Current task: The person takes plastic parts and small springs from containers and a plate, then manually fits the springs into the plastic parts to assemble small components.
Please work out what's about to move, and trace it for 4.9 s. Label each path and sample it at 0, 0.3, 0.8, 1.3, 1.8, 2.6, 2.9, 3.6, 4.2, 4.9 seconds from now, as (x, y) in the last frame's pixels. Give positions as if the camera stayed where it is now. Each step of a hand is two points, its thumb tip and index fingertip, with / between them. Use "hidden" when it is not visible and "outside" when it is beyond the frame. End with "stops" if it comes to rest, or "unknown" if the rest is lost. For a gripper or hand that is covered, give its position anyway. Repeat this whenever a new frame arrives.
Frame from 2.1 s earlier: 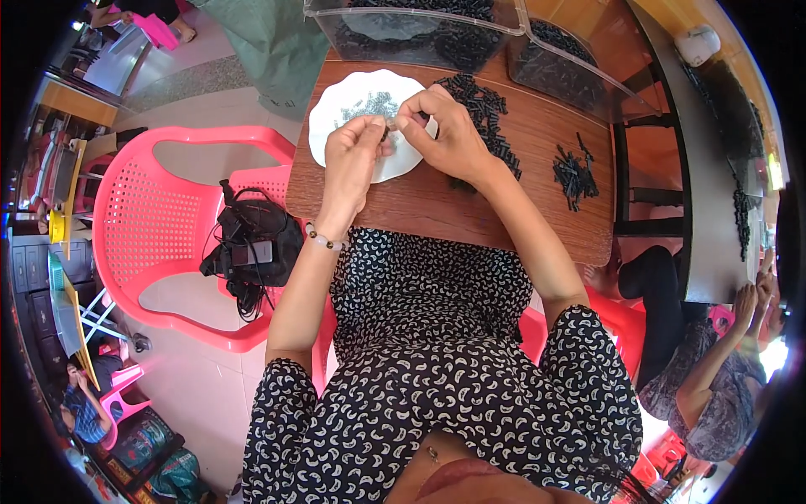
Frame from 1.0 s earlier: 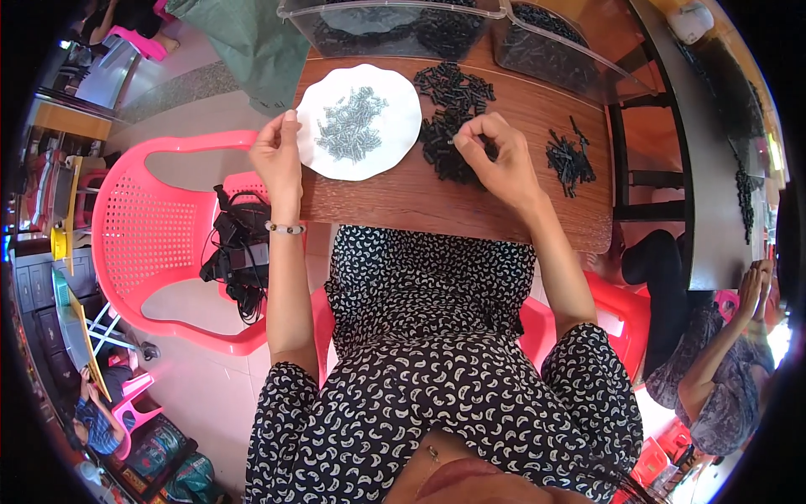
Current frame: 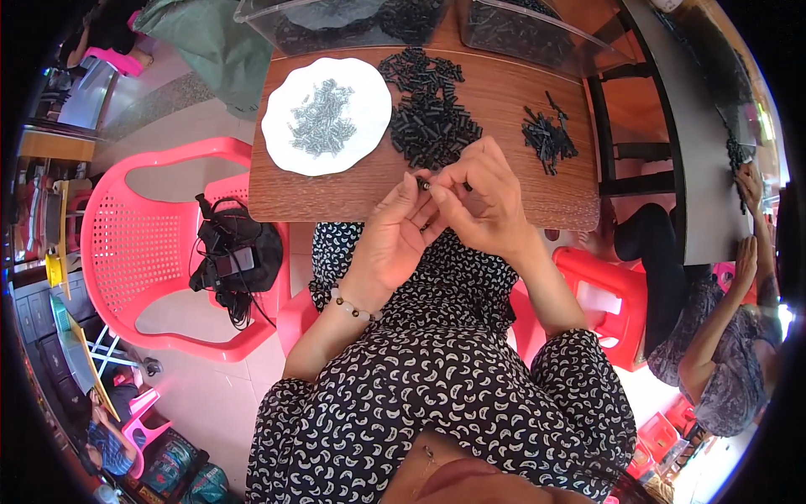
black plastic tube part: (423, 184) (421, 185) (432, 190) (433, 194) (429, 194) (431, 197) (432, 198) (442, 201) (442, 204) (444, 218)
small black plastic insert: hidden hidden hidden hidden (474, 189) (481, 192) (471, 194) (453, 213) (452, 213) hidden
left hand: (401, 177)/(423, 176) (403, 179)/(426, 177) (414, 186)/(434, 179) (414, 191)/(433, 182) (412, 190)/(429, 183) (412, 196)/(432, 186) (413, 196)/(434, 189) (424, 194)/(445, 194) (424, 196)/(444, 200) (427, 209)/(445, 211)
right hand: (439, 191)/(448, 185) (448, 194)/(454, 192) (450, 199)/(458, 197) (449, 202)/(458, 192) (473, 194)/(463, 180) (484, 193)/(476, 185) (483, 199)/(474, 188) (459, 224)/(463, 214) (456, 223)/(460, 217) (451, 230)/(455, 210)

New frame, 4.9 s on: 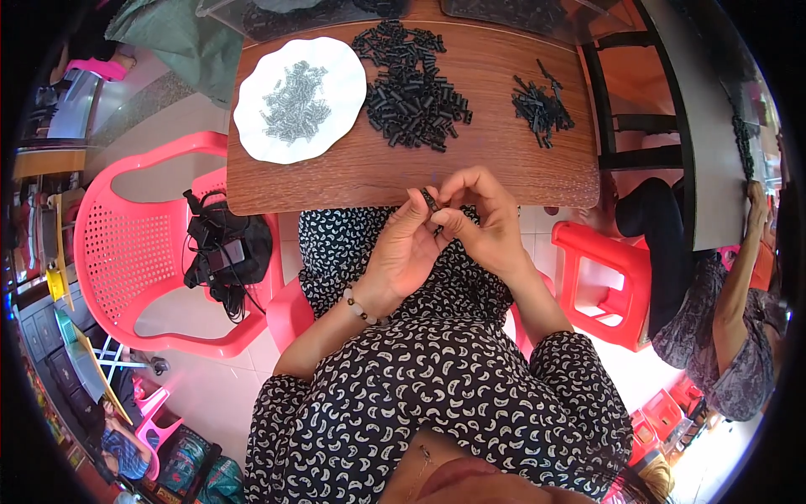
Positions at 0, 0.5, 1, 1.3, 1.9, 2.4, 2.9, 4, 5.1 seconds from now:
black plastic tube part: (429, 202) (434, 208) (438, 209) (432, 196) (436, 191) (442, 182) hidden hidden hidden
black plastic tube part: hidden hidden hidden hidden hidden hidden hidden (465, 139) (435, 191)
left hand: (410, 193)/(430, 193) (415, 202)/(441, 197) (417, 206)/(446, 201) (412, 191)/(437, 186) (413, 190)/(438, 182) (420, 181)/(443, 176) (397, 174)/(416, 171) (416, 186)/(436, 182) (424, 194)/(433, 183)
right hand: (438, 214)/(441, 192) (437, 223)/(422, 193) (440, 219)/(426, 193) (437, 219)/(442, 172) (442, 207)/(454, 191) (457, 188)/(462, 180) outside (468, 153)/(472, 133) (444, 201)/(437, 181)

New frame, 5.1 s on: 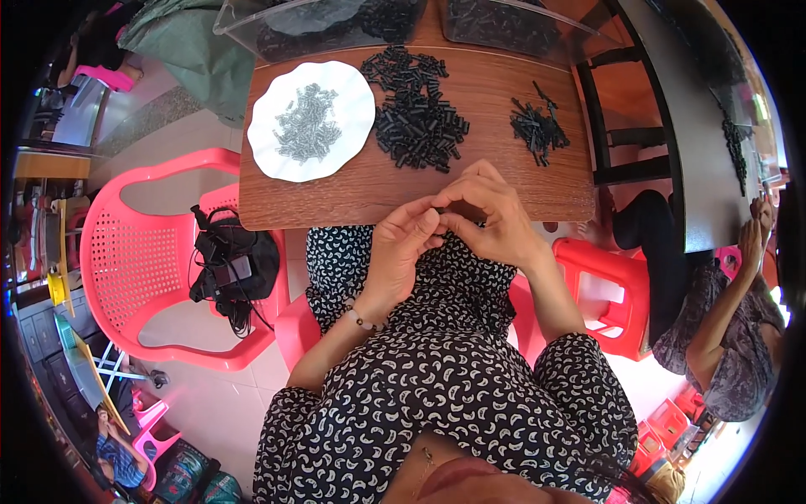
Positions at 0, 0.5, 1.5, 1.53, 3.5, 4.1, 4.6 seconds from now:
black plastic tube part: (440, 210) (408, 202) (370, 195) (368, 195) hidden (402, 198) (418, 195)
left hand: (429, 213)/(437, 202) (394, 206)/(407, 194) (359, 197)/(376, 189) (357, 197)/(374, 189) unknown
right hand: (448, 219)/(442, 201) (417, 191)/(401, 166) (350, 108)/(345, 105) (351, 113)/(346, 109) (451, 70)/(447, 63) (461, 87)/(459, 78) (453, 192)/(451, 180)

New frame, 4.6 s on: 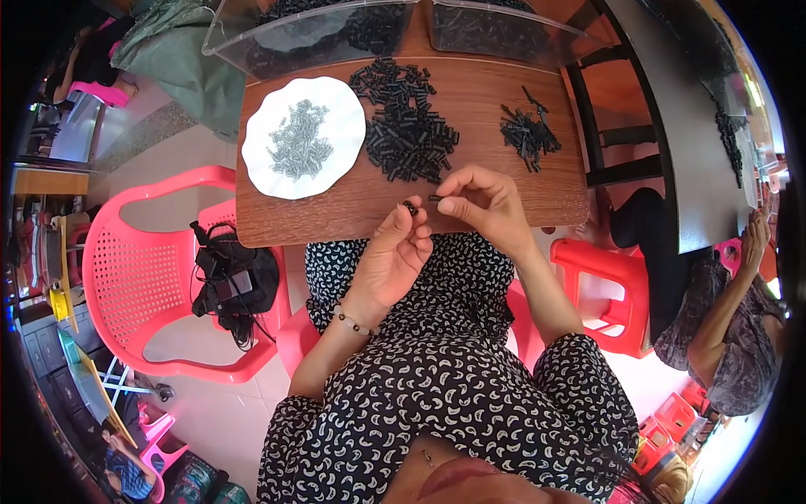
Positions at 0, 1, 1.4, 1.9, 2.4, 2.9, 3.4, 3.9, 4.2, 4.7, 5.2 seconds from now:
black plastic tube part: (411, 208) (419, 226) (421, 234) (422, 240) (426, 258) (427, 261) (431, 265) (432, 263) (425, 251) (428, 245) (431, 239)
small black plastic insert: (435, 198) (428, 236) (429, 244) hidden hidden hidden hidden hidden hidden hidden hidden
left hand: (398, 209)/(415, 202) (405, 233)/(418, 224) (411, 239)/(428, 231) (417, 247)/(431, 240) (416, 262)/(429, 258) (417, 261)/(433, 255) (420, 269)/(431, 263) (425, 268)/(430, 263) (414, 258)/(431, 243) (415, 252)/(431, 236) (411, 240)/(436, 229)
right hand: (444, 204)/(443, 192) (447, 244)/(440, 242) (455, 247)/(441, 247) (450, 253)/(439, 254) (443, 260)/(430, 225) (447, 269)/(418, 245) (450, 270)/(421, 250) (447, 268)/(422, 254) (439, 270)/(432, 227) (438, 263)/(448, 245) (439, 252)/(448, 240)

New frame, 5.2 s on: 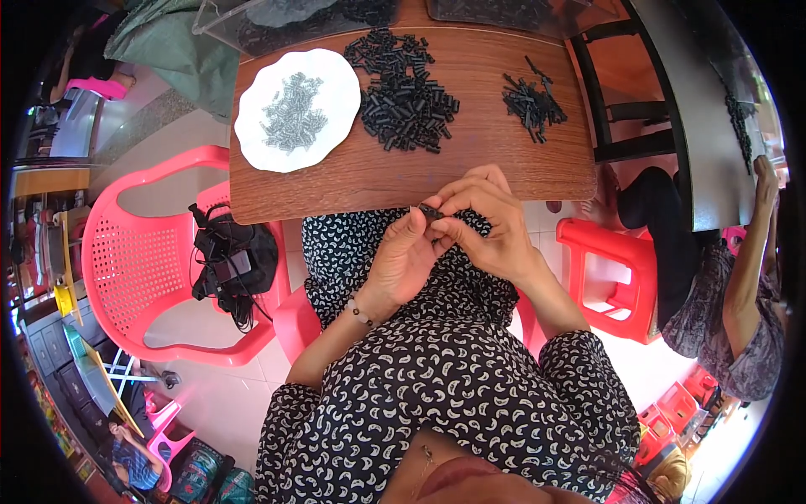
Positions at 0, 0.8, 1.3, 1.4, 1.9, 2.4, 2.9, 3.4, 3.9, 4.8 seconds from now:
black plastic tube part: hidden hidden hidden hidden (459, 114) (439, 134) (417, 157) (394, 180) (393, 183) hidden
left hand: (409, 212)/(436, 201) (402, 185)/(421, 181) (403, 188)/(425, 186) (403, 189)/(424, 186) (406, 192)/(426, 190) (416, 189)/(429, 176) (381, 183)/(392, 173) (380, 185)/(391, 175) (377, 185)/(393, 178) (306, 132)/(303, 113)
right hand: (440, 225)/(449, 212) outside (475, 101)/(474, 84) (470, 115)/(468, 96) (469, 125)/(469, 110) (438, 194)/(431, 177) (429, 127)/(424, 111) (380, 86)/(376, 78) (332, 78)/(325, 72) (308, 103)/(319, 114)

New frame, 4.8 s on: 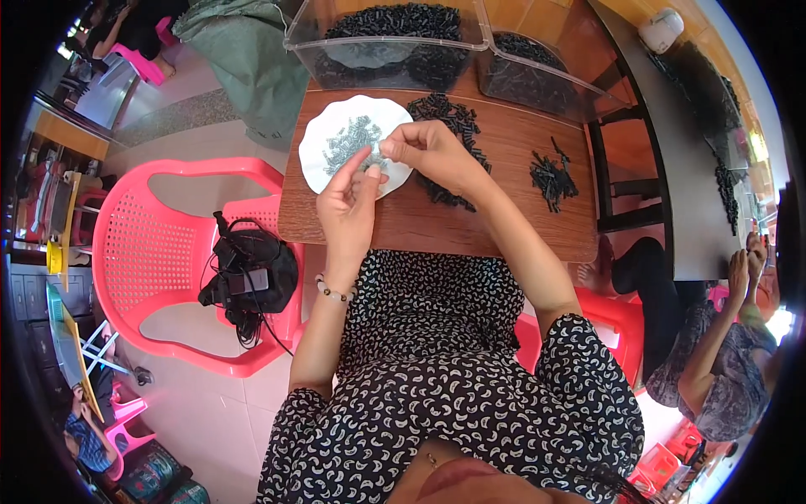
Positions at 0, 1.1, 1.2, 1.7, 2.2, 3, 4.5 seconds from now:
black plastic tube part: hidden hidden (369, 182) (355, 176) (346, 174) (416, 199) (455, 224)
small metal spring: (375, 149) (366, 160) (365, 159) (363, 156) (369, 137) (426, 179) hidden
left hand: (375, 171)/(373, 153) (366, 164)/(379, 180) (360, 163)/(374, 178) (357, 161)/(356, 173) (351, 158)/(346, 174) (405, 185)/(425, 192) (443, 222)/(458, 215)
right hand: (382, 146)/(385, 157) (370, 156)/(379, 165) (370, 154)/(378, 161) (369, 150)/(368, 158) (376, 135)/(372, 140) (436, 182)/(439, 177) (464, 234)/(469, 219)

